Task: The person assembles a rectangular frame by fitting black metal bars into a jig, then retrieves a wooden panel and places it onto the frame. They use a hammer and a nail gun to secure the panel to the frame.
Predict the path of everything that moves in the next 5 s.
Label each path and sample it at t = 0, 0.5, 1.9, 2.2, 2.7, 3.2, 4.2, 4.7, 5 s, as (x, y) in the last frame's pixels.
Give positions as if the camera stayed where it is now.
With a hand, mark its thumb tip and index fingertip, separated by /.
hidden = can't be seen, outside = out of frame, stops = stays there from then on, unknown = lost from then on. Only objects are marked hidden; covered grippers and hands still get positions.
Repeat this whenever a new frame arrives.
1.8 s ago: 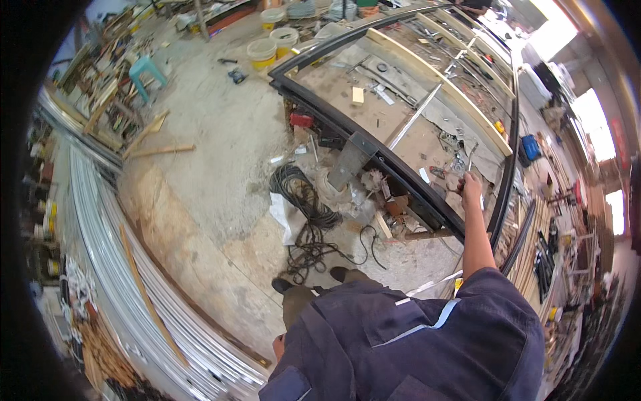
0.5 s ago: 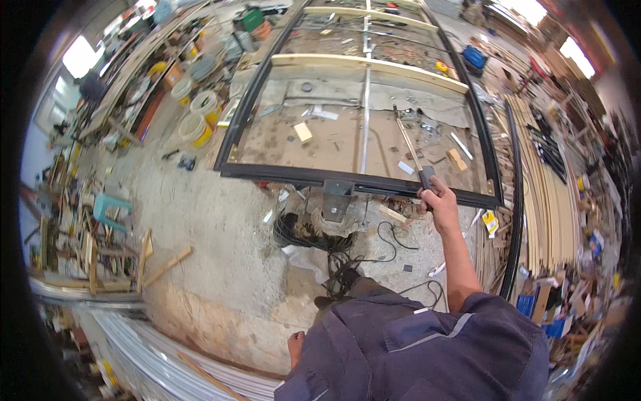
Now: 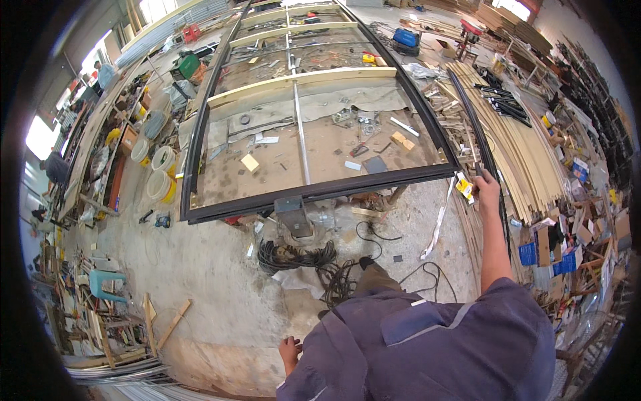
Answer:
long metal file with black and yellow handle: (475, 160) (456, 152) (369, 214) hidden hidden hidden hidden hidden hidden
left hand: (292, 339)/(294, 338) (322, 332)/(323, 333) (321, 355)/(323, 357) (314, 368)/(318, 368) (272, 370)/(277, 371) (207, 345)/(212, 348) (134, 258)/(139, 265) (125, 209)/(127, 219) (124, 199)/(126, 205)
right hand: (475, 178)/(474, 173) (462, 161)/(461, 152) (375, 211)/(370, 207) (356, 293)/(356, 290) (273, 287)/(277, 288) (223, 290)/(228, 289) (160, 216)/(165, 227) (155, 193)/(161, 201) (145, 190)/(150, 197)

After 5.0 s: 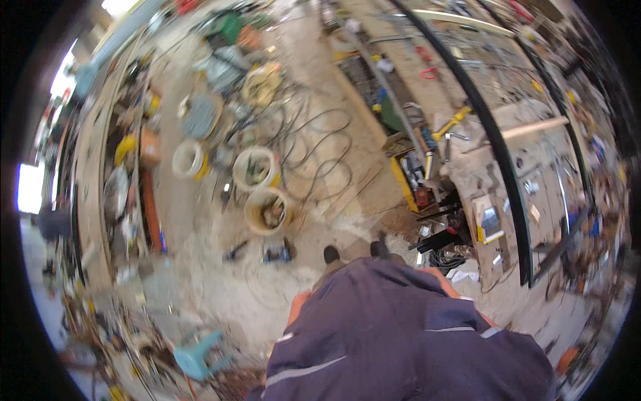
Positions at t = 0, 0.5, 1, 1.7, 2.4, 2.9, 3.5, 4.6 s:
left hand: (323, 292)/(318, 295) (293, 262)/(290, 265) (300, 238)/(296, 241) (310, 190)/(305, 193) outside outside outside (380, 51)/(378, 46)
right hand: (409, 272)/(409, 275) (382, 267)/(382, 268) (407, 250)/(406, 257) (413, 206)/(411, 210) (382, 215)/(382, 218) (392, 183)/(392, 188) (405, 140)/(403, 139) (430, 120)/(429, 123)

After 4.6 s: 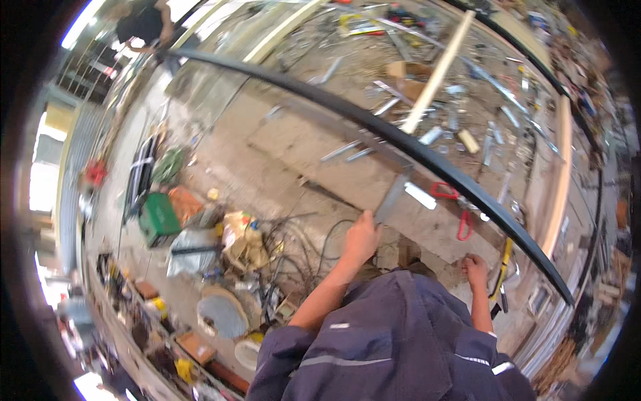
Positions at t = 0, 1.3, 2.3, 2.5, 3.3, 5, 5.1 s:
black caulking gun: (195, 251) (195, 251) (195, 251) (195, 251) (181, 260) (499, 326) (502, 325)
left hand: (383, 228)/(372, 217) (330, 343)/(327, 344) (236, 286)/(239, 290) (216, 259)/(219, 264) (185, 255)/(187, 257) (511, 290)/(513, 304) (511, 287)/(513, 303)
right hand: (467, 260)/(465, 256) (476, 246)/(473, 244) (307, 122)/(319, 117) (318, 114)/(329, 112) (341, 107)/(353, 100) (450, 400)/(460, 384) outside/(466, 384)

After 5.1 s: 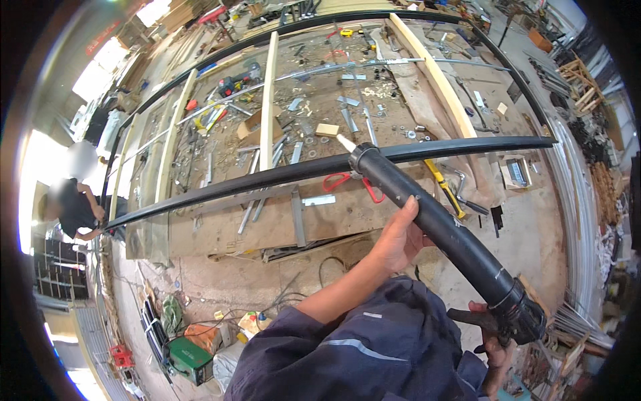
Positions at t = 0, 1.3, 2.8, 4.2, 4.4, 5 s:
black caulking gun: (446, 231) (547, 226) (589, 219) (561, 142) (557, 133) (585, 152)
left hand: (407, 197)/(437, 204) (557, 240)/(552, 250) (449, 256)/(440, 254) (512, 136)/(521, 145) (507, 134)/(516, 142) (540, 163)/(539, 175)
right hand: (485, 333)/(487, 303) (574, 310)/(569, 290) (579, 318)/(585, 294) (613, 163)/(598, 161) (612, 148)/(597, 147) unknown

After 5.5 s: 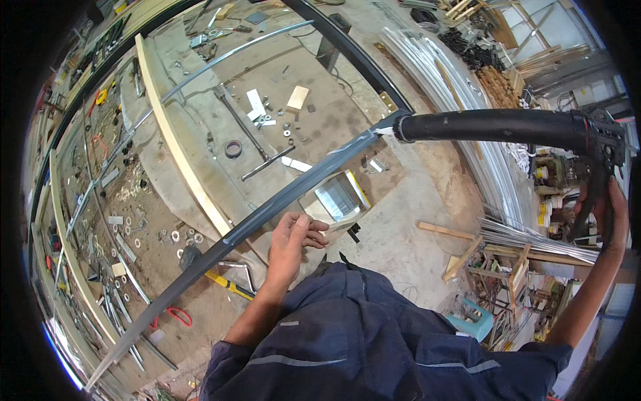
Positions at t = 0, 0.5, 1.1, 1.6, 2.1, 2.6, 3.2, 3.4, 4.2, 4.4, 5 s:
black caulking gun: (504, 125) (506, 113) (493, 160) (490, 156) (489, 156) (451, 71) outside outside outside outside outside
left hand: (302, 216)/(311, 221) (296, 220)/(303, 223) (250, 218)/(259, 219) (257, 211)/(264, 212) (228, 217)/(235, 216) (152, 255)/(155, 254) (164, 256)/(167, 264) (165, 258)/(168, 266) (170, 260)/(172, 267) stops
right hand: (610, 174)/(592, 174) (600, 162)/(583, 167) (559, 233)/(544, 224) (553, 239)/(540, 223) (548, 232)/(536, 220) (526, 129)/(509, 131) outside outside outside outside outside

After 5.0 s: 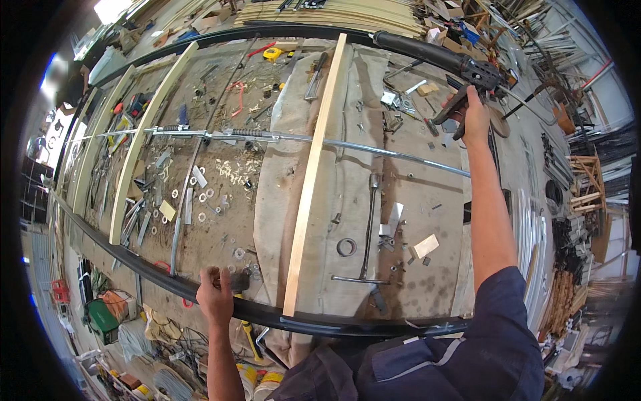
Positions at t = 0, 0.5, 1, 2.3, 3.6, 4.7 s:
black caulking gun: (429, 53) (399, 46) (400, 51) (415, 277) (399, 387) (386, 366)
right hand: (470, 87)/(458, 92) (454, 79)/(438, 85) (457, 90)/(441, 96) (480, 372)/(460, 363) outside outside

